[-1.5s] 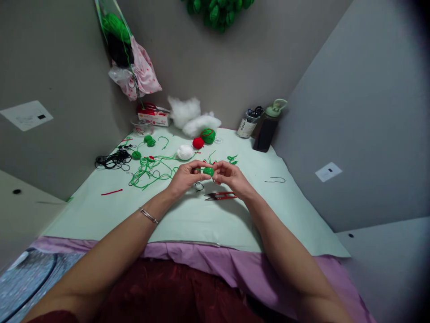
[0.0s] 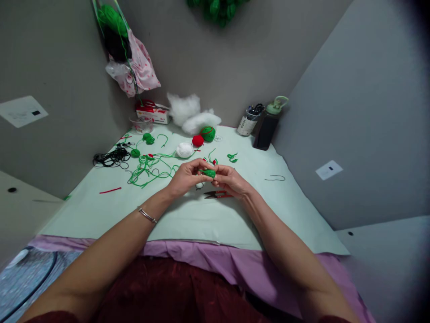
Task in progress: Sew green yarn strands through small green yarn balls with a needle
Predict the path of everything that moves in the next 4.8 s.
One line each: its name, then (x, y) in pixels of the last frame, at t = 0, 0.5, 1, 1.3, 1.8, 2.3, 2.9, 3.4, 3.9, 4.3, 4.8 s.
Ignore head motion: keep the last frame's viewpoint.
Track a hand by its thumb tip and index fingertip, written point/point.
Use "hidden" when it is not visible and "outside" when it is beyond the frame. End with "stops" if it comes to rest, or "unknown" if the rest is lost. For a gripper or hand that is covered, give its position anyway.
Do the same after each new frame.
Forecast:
small green yarn ball: (209, 173) (203, 177) (202, 178) (205, 174) (188, 157) (202, 170) (189, 157) (206, 175) (208, 170) (210, 173) (203, 162)
black yarn strand: (200, 186) (215, 181) (230, 170) (212, 183) (231, 158) (189, 188) (242, 153) (219, 177) (220, 177) (221, 182) (206, 184)
sewing needle: hidden hidden hidden hidden (281, 158) (282, 158) (283, 157) (254, 163) (219, 169) (220, 170) (214, 167)
left hand: (215, 179)/(212, 171) (208, 181)/(209, 177) (206, 183)/(205, 180) (207, 179)/(208, 175) (191, 151)/(196, 157) (205, 161)/(209, 167) (191, 149)/(196, 154) (207, 164)/(214, 169) (208, 173)/(214, 167) (214, 178)/(211, 169) (206, 168)/(202, 158)
right hand: (212, 178)/(212, 175) (216, 174)/(213, 170) (207, 178)/(206, 180) (211, 169)/(211, 171) (289, 145)/(293, 157) (210, 167)/(208, 173) (288, 142)/(286, 154) (218, 163)/(214, 166) (222, 164)/(221, 173) (222, 160)/(222, 169) (208, 174)/(203, 180)

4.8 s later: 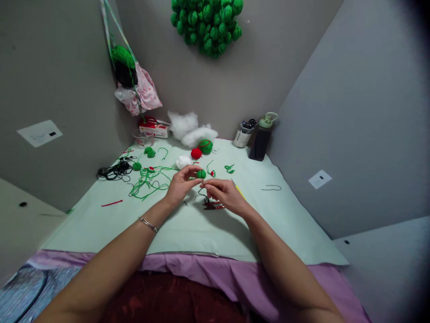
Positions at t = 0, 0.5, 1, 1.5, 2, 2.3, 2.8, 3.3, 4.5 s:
black yarn strand: (204, 195) (200, 195) (199, 194) (200, 196) (200, 196) (199, 197) (201, 196) (202, 197) (239, 174)
sewing needle: (211, 179) (205, 176) (206, 178) (205, 180) (206, 179) (206, 180) (206, 181) hidden (280, 169)
left hand: (204, 180)/(200, 171) (201, 176)/(198, 166) (203, 177)/(203, 168) (204, 178)/(202, 172) (205, 178)/(202, 175) (206, 180)/(203, 176) (207, 181)/(204, 175) (207, 183)/(206, 177) (202, 178)/(199, 179)
right hand: (205, 186)/(201, 191) (213, 179)/(206, 180) (208, 180)/(208, 184) (207, 182)/(207, 185) (207, 181)/(208, 185) (206, 179)/(210, 185) (205, 182)/(209, 183) (210, 181)/(213, 180) (283, 152)/(287, 168)

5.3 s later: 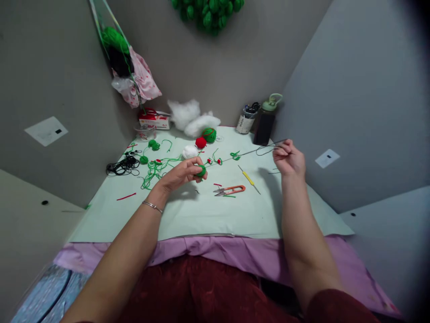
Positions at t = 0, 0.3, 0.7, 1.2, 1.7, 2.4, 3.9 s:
small green yarn ball: (200, 171) (209, 169) (208, 164) (210, 169) (209, 163) stops
black yarn strand: (247, 153) (246, 158) (243, 165) (233, 185) (223, 189) stops
sewing needle: (279, 144) (250, 153) (214, 165) (219, 169) (220, 162) (214, 168) (214, 168)
left hand: (205, 170)/(201, 169) (208, 173)/(212, 166) (208, 164)/(210, 161) (214, 171)/(211, 165) (210, 167)/(209, 158) (210, 167)/(211, 159) (211, 164)/(210, 160)

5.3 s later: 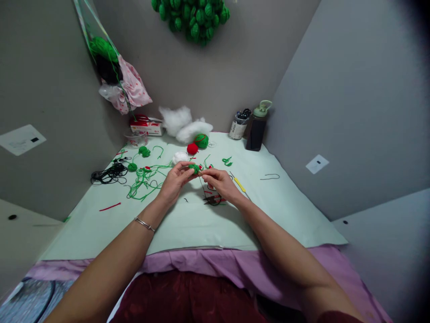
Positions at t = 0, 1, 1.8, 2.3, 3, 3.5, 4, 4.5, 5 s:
small green yarn ball: (194, 169) (165, 150) (198, 174) (203, 180) (201, 177) (199, 176) (201, 181) (195, 172) (198, 173)
black yarn strand: (208, 196) (200, 170) (194, 188) (212, 175) (202, 194) (216, 197) (238, 167) (218, 189) (215, 192)
sewing needle: (200, 173) hidden hidden hidden hidden (211, 181) (279, 152) (217, 181) (214, 173)
left hand: (197, 170)/(195, 165) (164, 149)/(167, 149) (199, 172)/(201, 168) (206, 179)/(204, 178) (202, 175)/(202, 177) (201, 174)/(200, 175) (204, 178)/(204, 179) (195, 169)/(200, 168) (197, 173)/(201, 168)
right hand: (202, 175)/(200, 177) (222, 170)/(220, 171) (237, 167)/(238, 170) (220, 161)/(221, 165) (214, 169)/(210, 172) (213, 180)/(212, 190) (271, 149)/(276, 150) (225, 179)/(221, 185) (218, 168)/(215, 167)

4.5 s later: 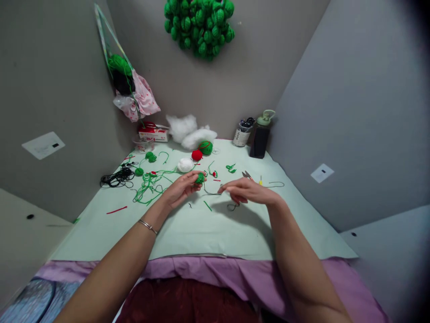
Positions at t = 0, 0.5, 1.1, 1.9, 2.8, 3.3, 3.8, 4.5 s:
small green yarn ball: (200, 179) (203, 179) (206, 182) (207, 187) (207, 186) (207, 185) (208, 188) (209, 189)
sewing needle: (221, 188) (218, 179) (214, 179) (211, 184) stops
left hand: (200, 175)/(204, 174) (202, 179)/(206, 174) (206, 184)/(208, 178) (210, 189)/(208, 183) (209, 188)/(208, 182) (208, 187)/(207, 181) (210, 190)/(208, 184) (212, 194)/(210, 181)
right hand: (229, 186)/(225, 192) (223, 175)/(219, 174) (216, 179)/(214, 176) (209, 181)/(213, 185) (218, 185)/(210, 185) (215, 187)/(210, 185) (211, 187)/(209, 184) (210, 183)/(212, 187)

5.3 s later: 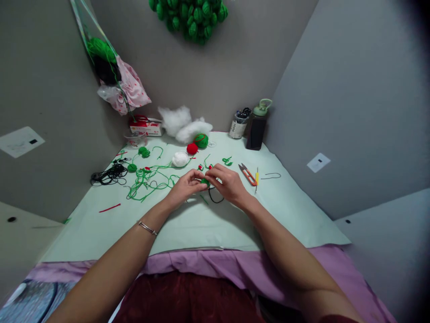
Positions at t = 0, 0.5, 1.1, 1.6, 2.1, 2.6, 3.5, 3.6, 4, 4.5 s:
small green yarn ball: (204, 181) (193, 174) (188, 169) (183, 165) (188, 168) (192, 167) (194, 169) (194, 169) (183, 163) (150, 154)
black yarn strand: (215, 196) (216, 173) (227, 199) (196, 176) (198, 203) (203, 211) (203, 212) (203, 213) (202, 213) (231, 167)
sewing needle: (206, 176) hidden hidden hidden hidden (205, 176) (202, 178) (202, 178) (207, 173) (324, 150)
left hand: (208, 185)/(204, 179) (199, 176)/(193, 164) (192, 172)/(188, 159) (188, 169)/(181, 157) (195, 171)/(192, 163) (195, 171)/(192, 163) (196, 173)/(194, 165) (197, 174)/(194, 165) (188, 167)/(182, 158) (160, 155)/(150, 149)
right hand: (206, 177)/(205, 179) (247, 146)/(246, 156) (262, 136)/(266, 133) (202, 178)/(202, 182) (204, 212)/(206, 215) (208, 175)/(202, 179) (202, 179)/(203, 183) (202, 179)/(203, 183) (208, 173)/(208, 175) (326, 143)/(340, 142)

